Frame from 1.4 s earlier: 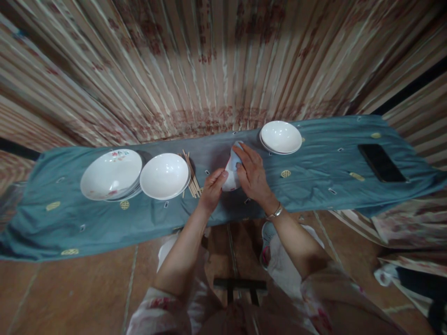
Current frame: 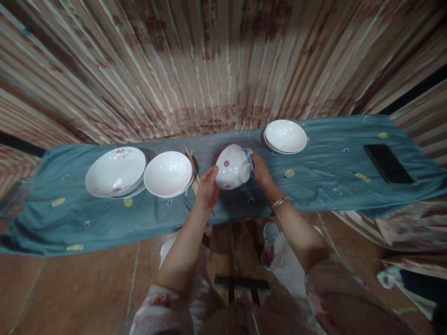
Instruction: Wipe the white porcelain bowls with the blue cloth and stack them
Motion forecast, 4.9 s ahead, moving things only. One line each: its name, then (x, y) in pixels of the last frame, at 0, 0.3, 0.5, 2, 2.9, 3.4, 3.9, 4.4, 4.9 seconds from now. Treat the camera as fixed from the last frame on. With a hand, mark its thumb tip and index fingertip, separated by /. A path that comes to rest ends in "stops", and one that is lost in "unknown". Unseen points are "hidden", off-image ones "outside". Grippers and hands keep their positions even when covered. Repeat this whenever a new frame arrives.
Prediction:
white bowl with red motifs: (233, 167) (231, 168) (230, 169) (220, 165) (226, 161) (231, 163) (231, 171) (235, 172) (238, 169)
blue cloth: (250, 165) (249, 165) (250, 165) (234, 177) (229, 169) (226, 165) (228, 160) (238, 153) (250, 155)
left hand: (220, 164)/(223, 167) (217, 164)/(221, 164) (215, 164)/(219, 161) (206, 161)/(213, 156) (206, 162)/(227, 155) (211, 162)/(229, 158) (226, 167)/(231, 171) (233, 171)/(235, 174) (231, 169)/(234, 173)
right hand: (250, 153)/(242, 153) (250, 154)/(241, 154) (251, 155)/(242, 155) (231, 187)/(237, 167) (226, 184)/(219, 168) (221, 176)/(218, 158) (228, 163)/(224, 149) (237, 154)/(230, 147) (250, 147)/(242, 149)

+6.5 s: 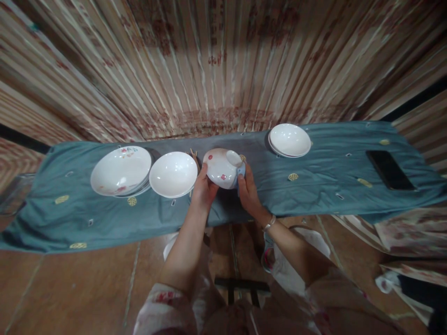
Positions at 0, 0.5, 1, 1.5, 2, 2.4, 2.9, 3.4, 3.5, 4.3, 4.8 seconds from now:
white bowl with red motifs: (223, 167) (220, 166) (224, 164) (232, 163) (234, 167) (235, 168) (232, 167) (228, 165) (227, 165) (225, 164) (229, 162)
blue cloth: (241, 171) (234, 179) (228, 177) (232, 172) (241, 169) (247, 168) (247, 169) (242, 177) (241, 177) (231, 185) (227, 182)
left hand: (206, 162)/(213, 156) (206, 163)/(213, 156) (214, 161)/(222, 158) (227, 165)/(231, 163) (230, 164)/(234, 167) (231, 164)/(235, 167) (225, 162)/(230, 162) (220, 161)/(227, 160) (219, 161)/(226, 160) (215, 159)/(220, 156) (221, 161)/(224, 163)
right hand: (240, 176)/(242, 161) (230, 189)/(240, 167) (223, 195)/(223, 173) (233, 183)/(232, 164) (243, 172)/(241, 154) (253, 165)/(248, 153) (252, 168)/(246, 159) (240, 180)/(244, 164) (239, 182)/(245, 165) (226, 198)/(239, 176) (223, 197)/(224, 175)

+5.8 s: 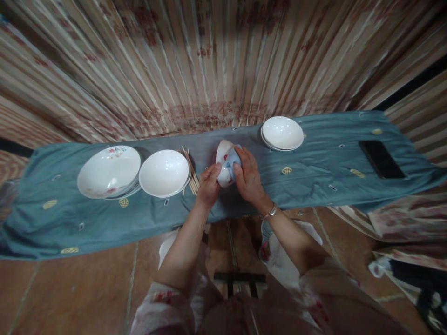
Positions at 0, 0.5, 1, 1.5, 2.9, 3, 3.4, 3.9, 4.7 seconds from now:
white bowl with red motifs: (226, 163) (227, 163) (222, 163) (218, 161) (225, 152) (226, 152) (230, 155) (232, 156) (216, 158)
blue cloth: (233, 165) (242, 160) (240, 170) (235, 173) (223, 170) (225, 167) (236, 159) (246, 156) (233, 171)
left hand: (222, 163)/(226, 164) (220, 161)/(224, 162) (214, 157)/(219, 157) (208, 154)/(213, 155) (219, 155)/(221, 157) (221, 156)/(222, 158) (228, 158)/(229, 161) (227, 157)/(228, 162) (205, 152)/(209, 150)
right hand: (236, 165)/(234, 148) (247, 155)/(240, 149) (245, 162)/(236, 160) (237, 174)/(236, 159) (224, 182)/(222, 163) (225, 180)/(224, 161) (238, 166)/(237, 148) (250, 153)/(241, 151) (236, 169)/(231, 163)

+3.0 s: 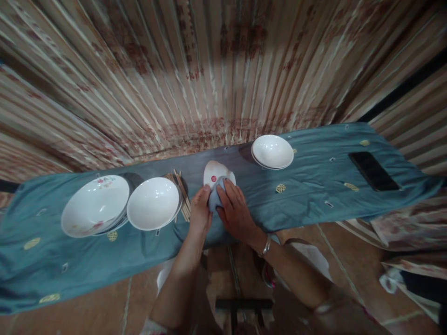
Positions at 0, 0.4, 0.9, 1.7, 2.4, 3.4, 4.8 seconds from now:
white bowl with red motifs: (217, 179) (221, 182) (223, 184) (209, 183) (210, 183) (215, 183) (215, 183)
blue cloth: (217, 194) (228, 185) (238, 179) (227, 194) (225, 193) (229, 193) (229, 188)
left hand: (211, 184)/(214, 184) (219, 187)/(221, 188) (217, 187)/(220, 189) (197, 179)/(201, 175) (198, 179)/(202, 175) (209, 182)/(211, 181) (210, 183)/(212, 181)
right hand: (218, 208)/(215, 188) (230, 192)/(229, 173) (242, 177)/(233, 173) (230, 193)/(225, 186) (231, 199)/(225, 185) (233, 191)/(227, 181) (232, 193)/(225, 176)

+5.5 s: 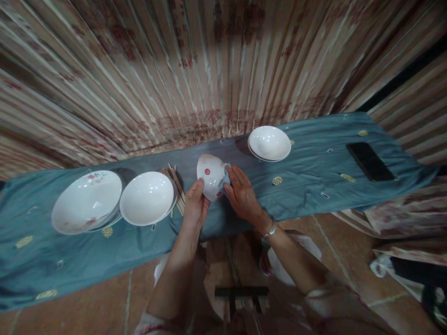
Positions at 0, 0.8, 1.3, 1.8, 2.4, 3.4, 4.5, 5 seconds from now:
white bowl with red motifs: (212, 176) (213, 176) (213, 176) (211, 176) (211, 177) (229, 179) (232, 186) (225, 183)
blue cloth: (226, 179) (226, 183) (226, 184) (224, 186) (224, 183) (243, 189) (247, 212) (240, 206)
left hand: (206, 177)/(209, 175) (204, 176)/(207, 175) (203, 176)/(205, 172) (203, 175)/(203, 173) (204, 177)/(208, 175) (226, 186)/(229, 195) (246, 209)/(246, 197) (234, 205)/(240, 201)
right hand: (225, 186)/(224, 167) (226, 186)/(225, 174) (226, 186)/(224, 177) (226, 189)/(221, 179) (226, 188)/(223, 169) (246, 179)/(242, 188) (246, 188)/(242, 192) (240, 180)/(240, 194)

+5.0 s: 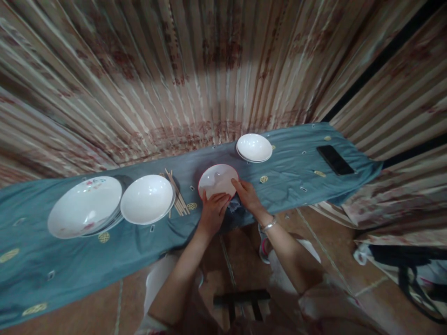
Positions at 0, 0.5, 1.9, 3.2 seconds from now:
white bowl with red motifs: (219, 182) (214, 182) (224, 191) (217, 181)
blue cloth: (233, 202) (231, 197) (236, 183) (222, 208)
left hand: (228, 201)/(234, 198) (220, 194)/(224, 192) (215, 194)/(219, 199) (205, 186)/(207, 187)
right hand: (232, 179)/(233, 192) (232, 182)/(226, 183) (237, 173)/(229, 169) (214, 189)/(210, 196)

